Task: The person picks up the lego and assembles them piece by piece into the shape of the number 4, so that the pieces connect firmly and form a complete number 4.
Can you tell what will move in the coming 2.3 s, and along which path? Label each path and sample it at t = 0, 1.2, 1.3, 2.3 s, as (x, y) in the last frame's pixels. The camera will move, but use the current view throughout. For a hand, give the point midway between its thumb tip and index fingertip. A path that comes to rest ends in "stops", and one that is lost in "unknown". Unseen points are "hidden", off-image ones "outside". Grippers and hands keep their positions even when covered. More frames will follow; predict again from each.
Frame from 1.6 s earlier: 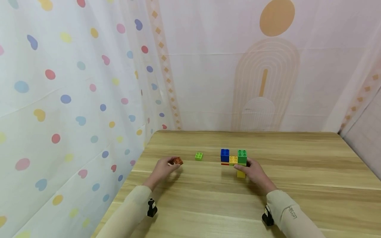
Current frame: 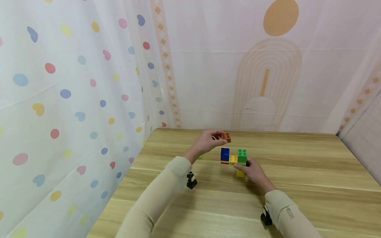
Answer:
brown lego brick: (226, 138) (242, 149) stops
left hand: (217, 138) (234, 149) stops

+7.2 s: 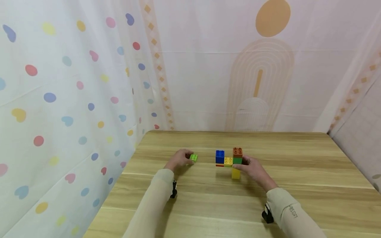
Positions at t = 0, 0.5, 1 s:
lime green lego brick: (193, 158) (193, 156) (199, 146)
left hand: (186, 157) (185, 157) (191, 146)

